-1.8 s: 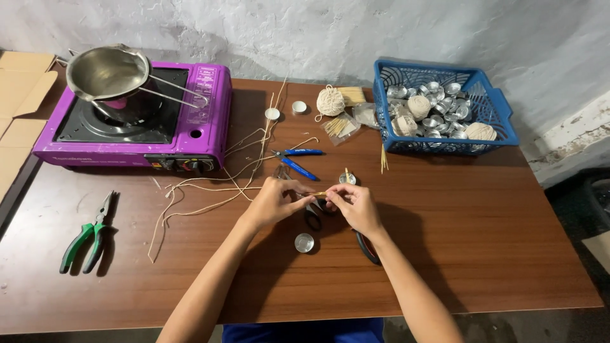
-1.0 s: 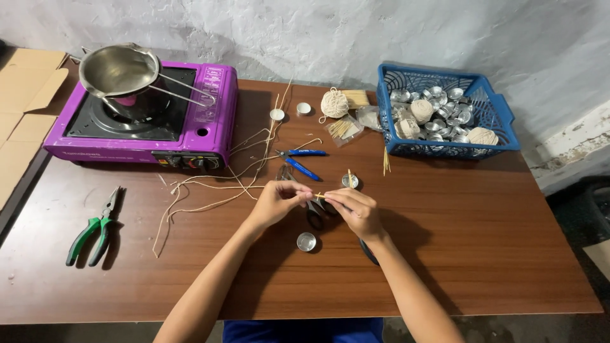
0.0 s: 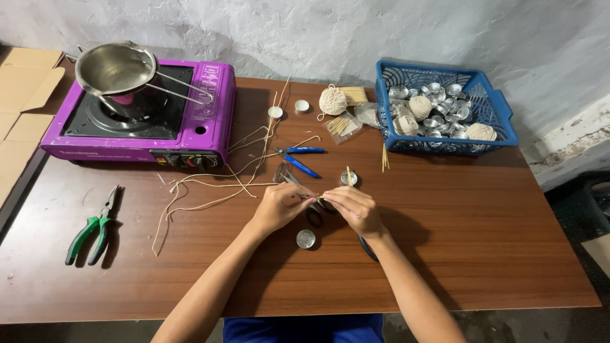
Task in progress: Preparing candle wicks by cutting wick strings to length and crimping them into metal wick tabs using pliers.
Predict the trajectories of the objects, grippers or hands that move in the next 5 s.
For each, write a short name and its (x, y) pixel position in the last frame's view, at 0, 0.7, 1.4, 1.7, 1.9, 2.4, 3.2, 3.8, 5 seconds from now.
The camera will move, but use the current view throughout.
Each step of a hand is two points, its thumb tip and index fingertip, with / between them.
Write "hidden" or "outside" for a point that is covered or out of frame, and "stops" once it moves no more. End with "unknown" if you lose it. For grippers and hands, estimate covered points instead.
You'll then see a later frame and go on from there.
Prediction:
wooden sticks clamping a wick: (319, 196) (313, 207) (307, 235) (308, 236) stops
red and black pliers: (367, 248) (367, 248) (367, 248) (367, 248) (367, 248) (367, 248) (367, 248) (351, 219) (324, 202)
left hand: (316, 200)/(314, 197) (308, 198)/(309, 199) (307, 228)/(309, 222) (307, 228)/(311, 225) (307, 229)/(311, 226) (310, 230)/(312, 223) (289, 247)/(292, 222) (289, 260)/(289, 228) (301, 258)/(295, 233)
right hand: (326, 198)/(322, 197) (320, 218)/(319, 218) (309, 252)/(310, 252) (307, 257)/(309, 255) (307, 258)/(309, 256) (307, 255)/(309, 255) (316, 255)/(318, 232) (347, 243)/(360, 218) (319, 253)/(318, 230)

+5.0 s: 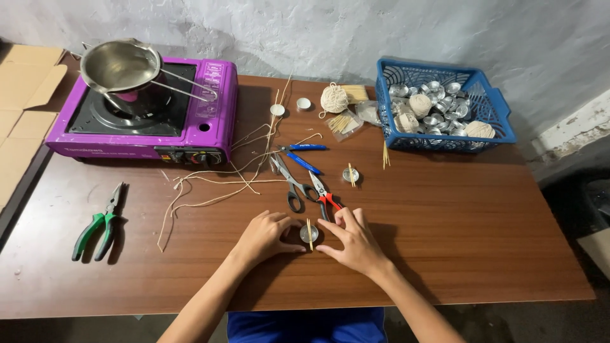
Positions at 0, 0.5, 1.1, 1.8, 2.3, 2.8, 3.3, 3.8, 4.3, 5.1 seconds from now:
wooden sticks clamping a wick: (310, 234) (311, 236) (355, 213) (361, 200) (361, 193) stops
aluminium tealight cup: (309, 233) (310, 235) (353, 213) (357, 202) stops
left hand: (303, 252)/(297, 227) (310, 249)/(287, 238) (331, 225)/(329, 209) (332, 227)/(327, 223) (332, 228)/(327, 223) (334, 217)/(335, 215) stops
right hand: (321, 246)/(320, 224) (314, 245)/(315, 228) (357, 223)/(358, 208) (362, 212)/(359, 196) (361, 214)/(361, 194) (409, 134)/(410, 128) (407, 113)/(396, 110) (406, 115)/(398, 110) (405, 102)/(393, 102) (409, 97)/(409, 93)

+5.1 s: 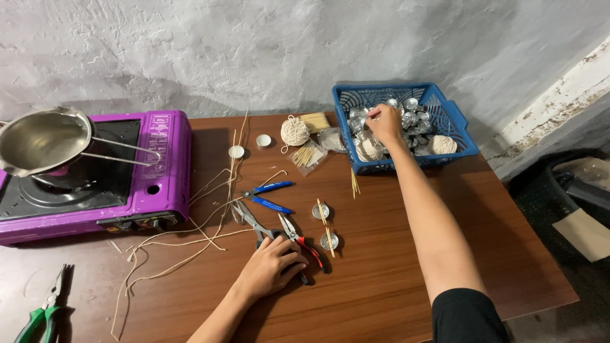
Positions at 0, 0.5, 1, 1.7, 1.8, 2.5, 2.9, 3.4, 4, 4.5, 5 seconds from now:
aluminium tealight cup: (361, 116) (359, 147) (312, 270) (299, 298) stops
blue-handled cutters: (264, 194) (264, 194) (264, 194) (264, 194) (264, 194) (264, 194) (264, 194) (264, 194) (261, 194) (266, 186) (288, 224)
left hand: (305, 264)/(302, 264) (298, 282)/(294, 260) (300, 275)/(293, 264) (235, 222)/(234, 214) (235, 223)/(234, 215) (236, 222)/(233, 210) (241, 226)/(232, 216) (250, 218)/(244, 210) (238, 212)/(231, 206) (235, 210)/(226, 204) (240, 213)/(230, 206)
right hand: (368, 120)/(367, 117) (368, 151)/(360, 140) (317, 261)/(311, 260) (288, 263)/(289, 258) (284, 250)/(285, 244) (268, 209)/(270, 194) (248, 213)/(246, 209) (256, 213)/(254, 208) (265, 205)/(262, 189) (265, 200)/(271, 179) (289, 230)/(284, 219)

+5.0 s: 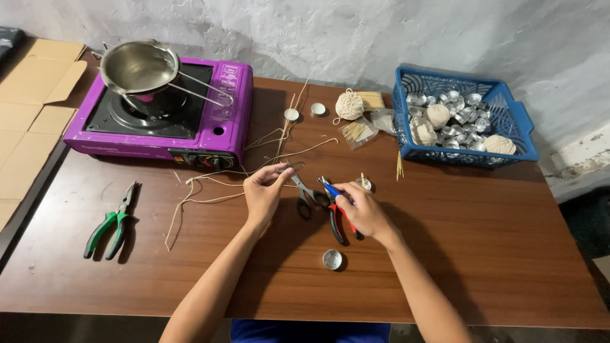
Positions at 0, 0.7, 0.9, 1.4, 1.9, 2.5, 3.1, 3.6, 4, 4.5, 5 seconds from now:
blue-handled cutters: (333, 191) (332, 194) (332, 194) (330, 198) (331, 198) (327, 191) (308, 160) stops
thin dark wire bundle: (292, 168) (297, 171) (298, 171) (298, 172) (294, 170) (275, 174) hidden hidden hidden hidden hidden
left hand: (293, 170)/(286, 161) (299, 175)/(292, 165) (299, 174)/(292, 165) (298, 175)/(292, 166) (296, 173)/(289, 163) (284, 175)/(279, 164) (282, 178)/(276, 173) stops
right hand: (336, 194)/(331, 185) (334, 198)/(331, 190) (335, 199)/(332, 193) (333, 203)/(332, 201) (330, 200)/(332, 205) (321, 200)/(330, 187) (307, 168)/(311, 150) (369, 163)/(371, 162) (375, 164)/(375, 174) (377, 161)/(376, 161) (373, 167)/(372, 166)

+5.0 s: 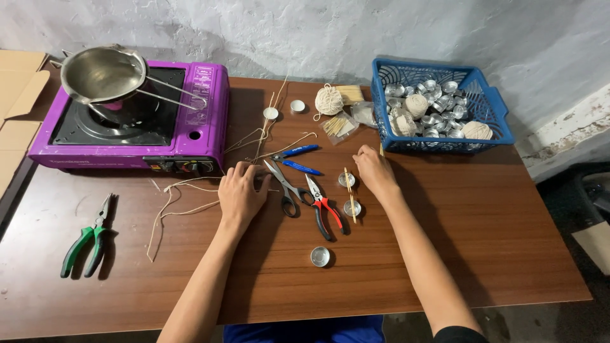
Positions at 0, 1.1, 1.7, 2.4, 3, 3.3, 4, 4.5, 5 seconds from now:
left hand: (268, 180)/(260, 172) (268, 181)/(260, 173) (308, 193)/(309, 184) (307, 198)/(306, 196) stops
right hand: (356, 161)/(355, 160) (347, 165)/(346, 160) (336, 176)/(334, 175) (333, 140)/(338, 134) (347, 141)/(344, 142) (348, 144)/(340, 141) (351, 146)/(342, 141) (347, 150)/(339, 143) (342, 152)/(341, 151)

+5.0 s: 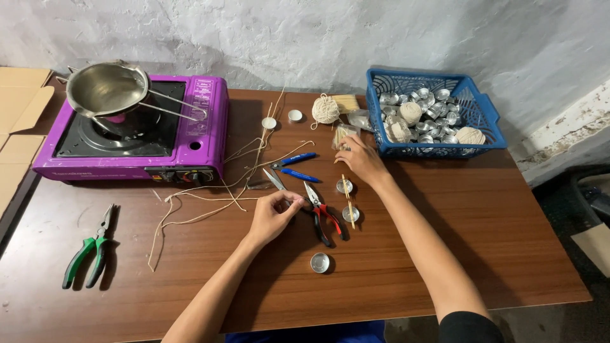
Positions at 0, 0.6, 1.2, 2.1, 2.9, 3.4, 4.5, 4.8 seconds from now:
short cream wick: (336, 159) (329, 166) (323, 158) (304, 198) stops
right hand: (340, 159)/(339, 159) (330, 169)/(334, 163) (325, 163)/(330, 162) (306, 203)/(305, 197) (308, 199)/(305, 192) (308, 199)/(305, 193) (308, 199)/(304, 201) (307, 200)/(303, 203)

